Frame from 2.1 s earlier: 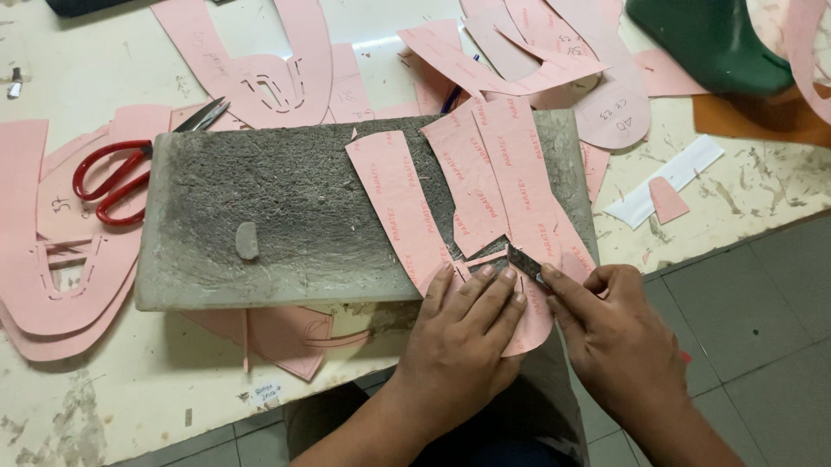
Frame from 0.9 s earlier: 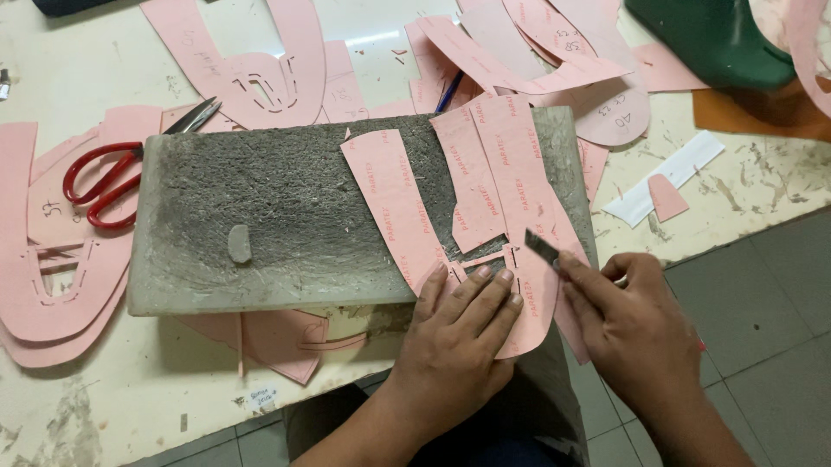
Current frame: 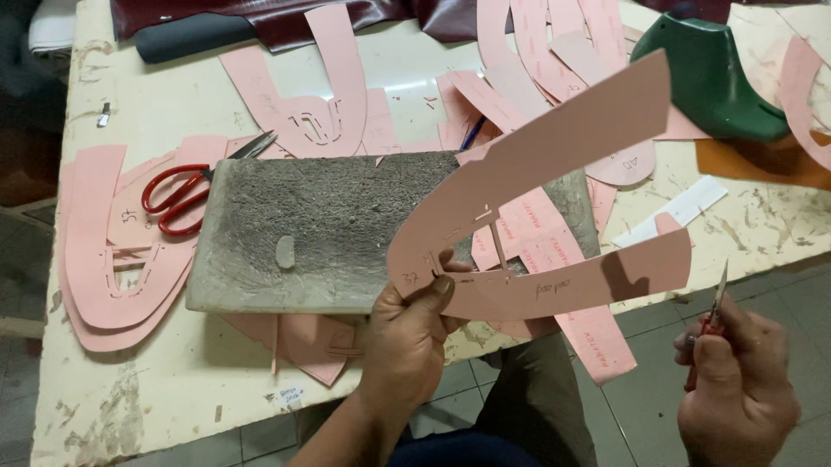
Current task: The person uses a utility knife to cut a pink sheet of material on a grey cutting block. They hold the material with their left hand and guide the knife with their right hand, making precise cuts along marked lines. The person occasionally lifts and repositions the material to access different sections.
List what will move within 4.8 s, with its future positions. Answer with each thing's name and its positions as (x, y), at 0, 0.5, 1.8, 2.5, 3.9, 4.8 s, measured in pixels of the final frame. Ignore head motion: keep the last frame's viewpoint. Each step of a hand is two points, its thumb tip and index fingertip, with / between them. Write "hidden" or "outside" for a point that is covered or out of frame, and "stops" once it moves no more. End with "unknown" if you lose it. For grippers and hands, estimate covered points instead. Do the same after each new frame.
pink U-shaped shoe pattern piece: (448, 214) (464, 216) (507, 237) (516, 242) (487, 226) (416, 265)
red-handled utility knife: (712, 318) (627, 354) (550, 320) (525, 315) (617, 284) (517, 302)
left hand: (441, 279)/(448, 255) (467, 296)/(473, 279) (480, 291)/(498, 275) (472, 284)/(491, 269) (470, 294)/(473, 277) (486, 296)/(495, 298)
right hand: (713, 337)/(713, 306) (632, 375)/(622, 311) (566, 351)/(566, 311) (544, 343)/(539, 309) (615, 308)/(631, 271) (536, 334)/(529, 300)

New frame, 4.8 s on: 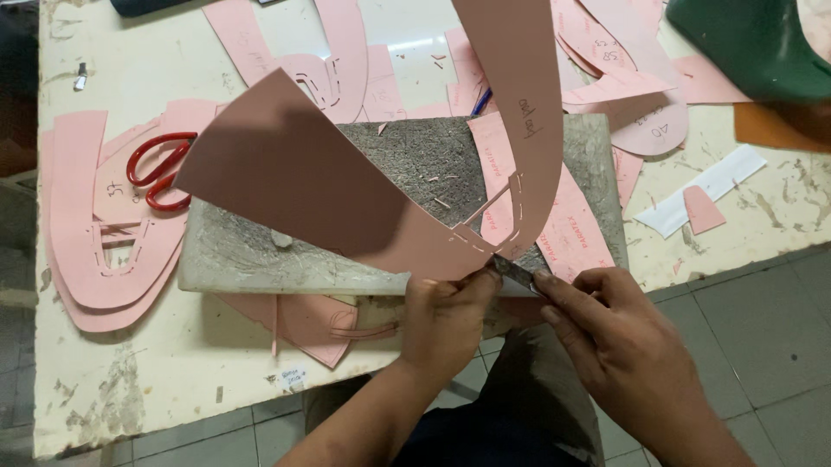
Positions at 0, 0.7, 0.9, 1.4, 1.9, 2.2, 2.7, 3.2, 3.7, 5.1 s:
pink U-shaped shoe pattern piece: (422, 240) (433, 238) (427, 216) (472, 210) (428, 241) (410, 255) (412, 266) (412, 274) (548, 203) (421, 270)
red-handled utility knife: (528, 280) (554, 275) (572, 276) (624, 295) (597, 310) (522, 288) stops
left hand: (496, 274)/(505, 276) (498, 268)/(502, 265) (493, 268)/(491, 252) (513, 288)/(515, 253) (502, 281)/(519, 264) (498, 274)/(515, 262) (495, 273)/(508, 263) (492, 270)/(502, 266) (484, 271)/(483, 266) (487, 271)/(495, 268)
right hand: (548, 314)/(541, 278) (569, 310)/(571, 274) (589, 300)/(582, 263) (590, 317)/(599, 324) (591, 332)/(596, 272) (539, 341)/(537, 286) (543, 337)/(539, 286) (539, 334)/(530, 285) (529, 326)/(521, 274) (534, 328)/(527, 276)

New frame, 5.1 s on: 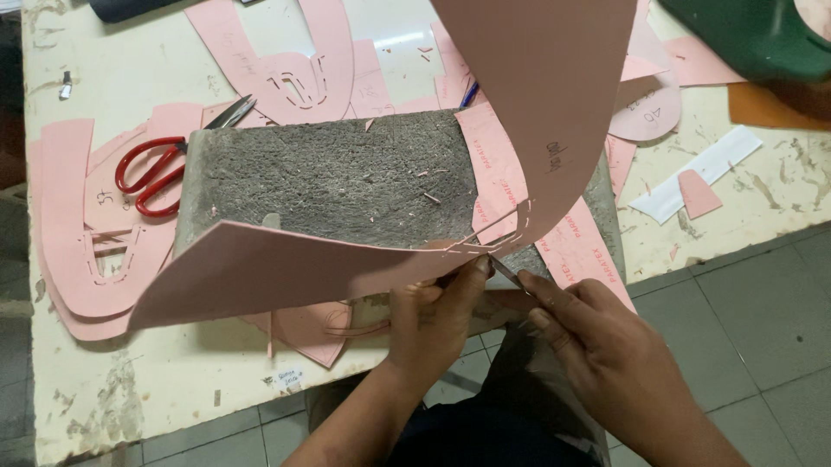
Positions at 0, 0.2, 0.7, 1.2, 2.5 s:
pink U-shaped shoe pattern piece: (415, 266) (416, 270) (416, 263) (421, 237) (471, 188)
red-handled utility knife: (515, 282) (516, 281) (512, 283) (521, 278) (612, 286)
left hand: (482, 265)/(490, 260) (483, 264)/(488, 261) (482, 266)/(486, 258) (491, 262)/(500, 256) (474, 248)/(480, 236)
right hand: (532, 319)/(523, 267) (530, 316)/(519, 264) (534, 325)/(522, 279) (535, 315)/(528, 269) (605, 308)/(620, 269)

